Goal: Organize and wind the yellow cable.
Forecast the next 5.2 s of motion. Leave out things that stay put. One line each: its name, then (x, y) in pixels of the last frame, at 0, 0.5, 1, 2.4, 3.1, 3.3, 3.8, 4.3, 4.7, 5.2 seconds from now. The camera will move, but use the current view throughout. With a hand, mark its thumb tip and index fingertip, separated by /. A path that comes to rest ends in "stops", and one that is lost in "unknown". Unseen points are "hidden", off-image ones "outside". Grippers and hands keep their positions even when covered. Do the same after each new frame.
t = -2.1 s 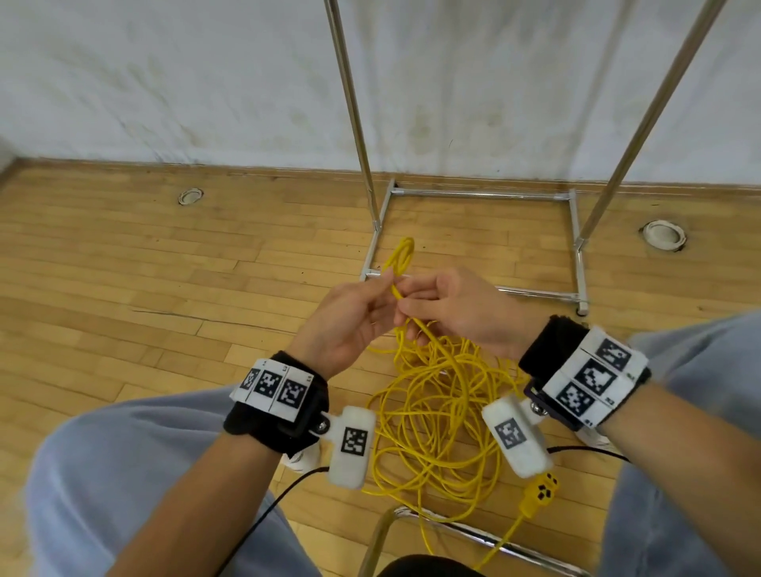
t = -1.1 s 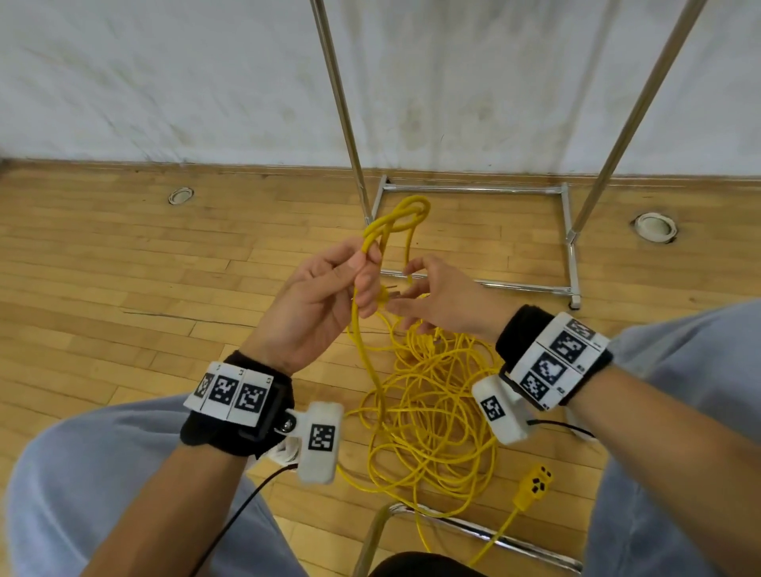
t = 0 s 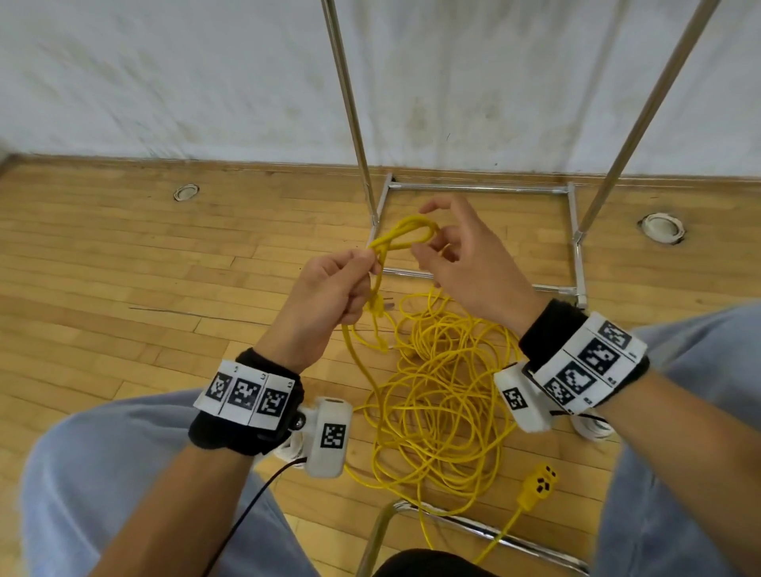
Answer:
left hand: (369, 254)/(376, 276) (390, 260)/(353, 286) (346, 239)/(322, 274) (359, 244)/(340, 281) (379, 261)/(388, 283) (371, 257)/(385, 274) (346, 245)/(360, 252) (347, 240)/(360, 248) (404, 275)/(420, 270) (300, 208)/(317, 219)
right hand: (411, 242)/(419, 218) (415, 236)/(418, 244) (427, 212)/(432, 256) (372, 304)/(370, 298) (413, 253)/(403, 264) (422, 252)/(413, 251) (435, 236)/(434, 242) (423, 249)/(434, 271) (416, 267)/(413, 234) (418, 340)/(427, 344)

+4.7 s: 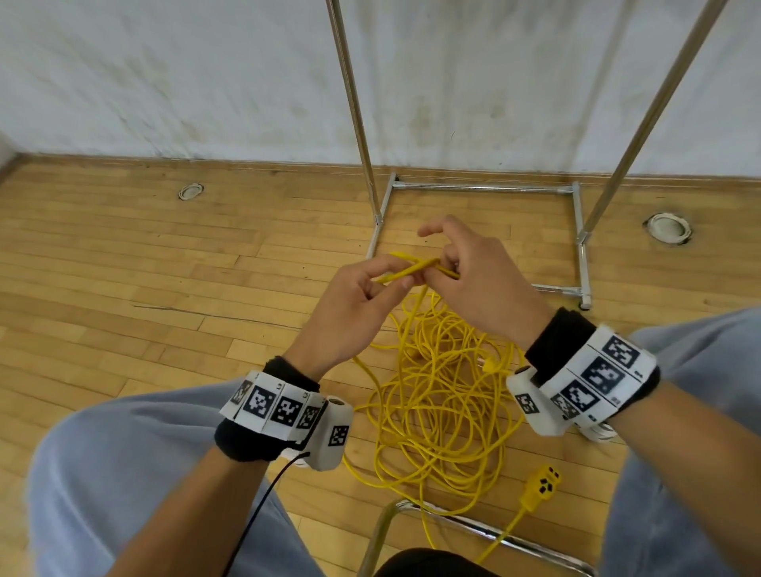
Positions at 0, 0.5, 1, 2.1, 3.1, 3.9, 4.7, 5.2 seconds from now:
yellow extension cable: (438, 390) (430, 392) (422, 386) (430, 393) (432, 397) (439, 409) (442, 387) (436, 409)
left hand: (407, 274)/(423, 269) (304, 206)/(320, 218) (300, 215)/(316, 223) (358, 258)/(358, 225) (369, 244)/(368, 240) (361, 241)/(395, 252) (404, 280)/(428, 306) (355, 264)/(374, 256)
right hand: (420, 266)/(417, 234) (421, 339)/(430, 344) (429, 251)/(421, 266) (413, 271)/(415, 288) (421, 248)/(407, 304) (389, 361)/(389, 363) (457, 225)/(451, 224) (388, 361)/(385, 366)

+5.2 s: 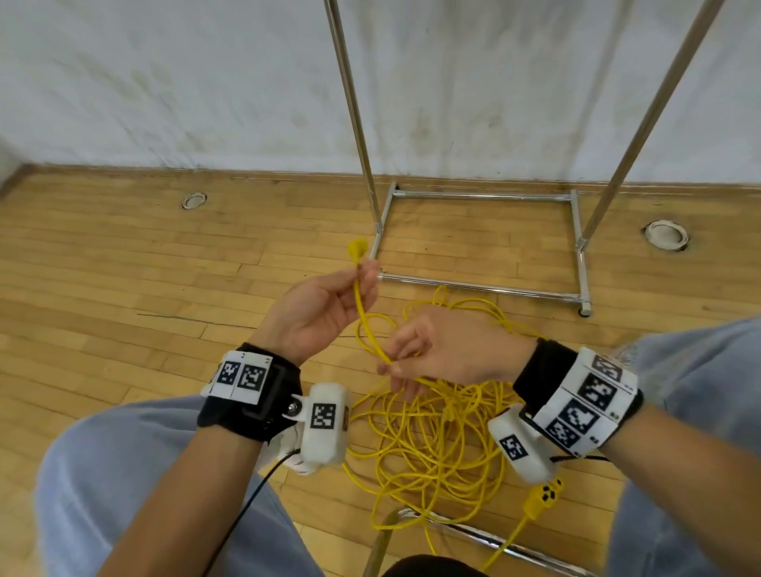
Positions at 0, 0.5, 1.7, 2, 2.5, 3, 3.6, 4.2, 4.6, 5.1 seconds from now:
yellow extension cable: (438, 414) (438, 404) (448, 394) (453, 396) (442, 407) (417, 405) (428, 422) (447, 420) (434, 409) (432, 405)
left hand: (358, 271)/(376, 264) (400, 296)/(408, 295) (430, 314)/(417, 296) (438, 322)/(429, 311) (415, 290)/(409, 326) (370, 267)/(391, 288) (435, 312)/(449, 336) (397, 251)/(434, 265) (352, 239)/(377, 238) (278, 237)/(286, 241)
right hand: (390, 367)/(388, 372) (421, 257)/(408, 273) (536, 494)/(538, 484) (538, 508)/(519, 480) (421, 317)/(433, 331) (380, 313)/(376, 300) (419, 280)/(410, 333) (419, 292)/(400, 290) (424, 383)/(437, 409) (439, 385)/(460, 407)

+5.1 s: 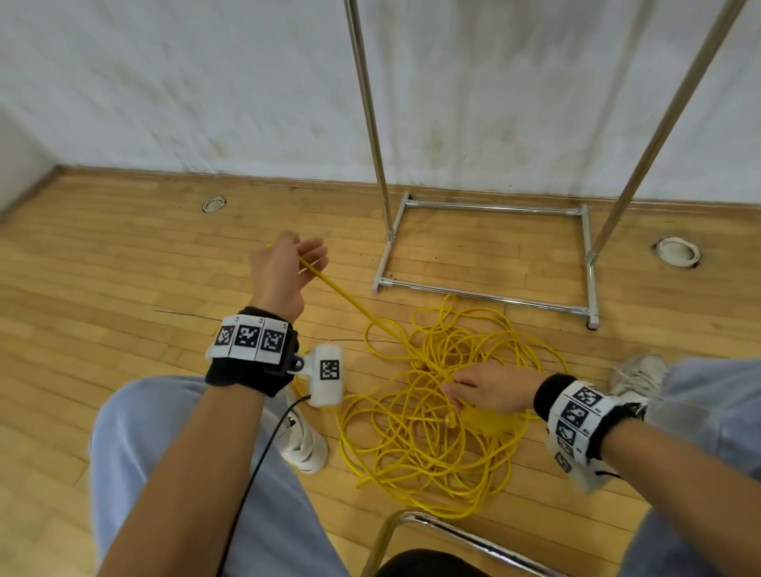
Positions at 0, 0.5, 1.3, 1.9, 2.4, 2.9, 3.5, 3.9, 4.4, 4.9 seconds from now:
left hand: (296, 237)/(304, 241) (389, 257)/(388, 295) (409, 283)/(413, 311) (426, 290)/(425, 295) (404, 294)/(393, 300) (379, 252)/(394, 303) (369, 246)/(401, 249) (365, 257)/(369, 270) (421, 280)/(429, 297) (404, 267)/(391, 297)
right hand: (443, 385)/(462, 408) (489, 370)/(473, 351) (451, 284)/(389, 257) (426, 290)/(412, 283) (454, 289)/(428, 297) (416, 307)/(399, 286) (414, 286)/(415, 266) (418, 293)/(413, 304) (426, 288)/(417, 311) (418, 314)/(418, 328)

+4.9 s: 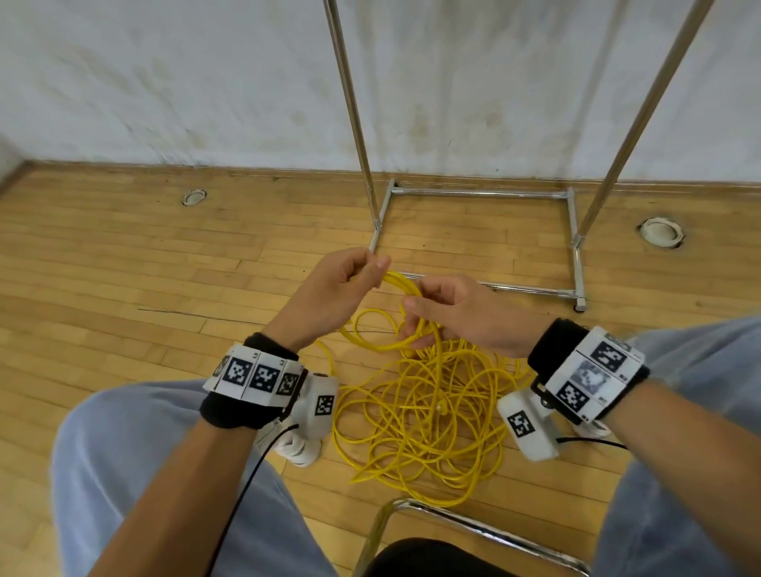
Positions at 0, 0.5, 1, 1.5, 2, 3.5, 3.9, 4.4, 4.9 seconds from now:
yellow extension cable: (428, 399) (428, 395) (429, 397) (426, 390) (427, 396) (413, 386) (422, 383) (420, 393) (421, 390)
left hand: (387, 256)/(375, 287) (396, 271)/(383, 287) (400, 269)/(411, 274) (386, 264)/(395, 300) (394, 263)/(397, 288) (288, 196)/(282, 238) (342, 226)/(333, 264) (294, 208)/(291, 242) (371, 246)/(351, 277)
right hand: (403, 304)/(404, 318) (424, 272)/(415, 298) (415, 285)/(426, 314) (454, 239)/(454, 276) (421, 266)/(414, 295) (435, 299)/(452, 337) (444, 220)/(419, 236) (392, 311)/(378, 309) (416, 284)/(422, 282)

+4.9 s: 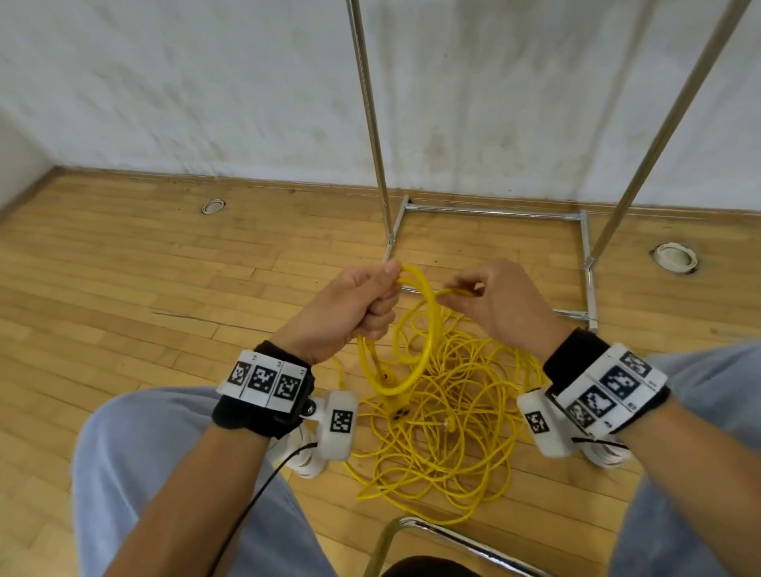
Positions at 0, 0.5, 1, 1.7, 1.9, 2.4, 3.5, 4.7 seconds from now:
yellow extension cable: (438, 404) (438, 406) (438, 405) (436, 405) (434, 399) (436, 402) (434, 410) (429, 419)
left hand: (394, 262)/(374, 291) (414, 290)/(398, 282) (418, 282)/(405, 295) (418, 280)/(403, 316) (372, 241)/(368, 282) (384, 259)/(385, 281) (394, 258)/(397, 285) (369, 271)/(358, 280)
right hand: (434, 301)/(441, 299) (428, 288)/(428, 276) (439, 277)/(414, 311) (434, 278)/(432, 284) (441, 291)/(437, 321) (442, 284)/(433, 310) (417, 289)/(421, 313) (402, 376)/(401, 345)

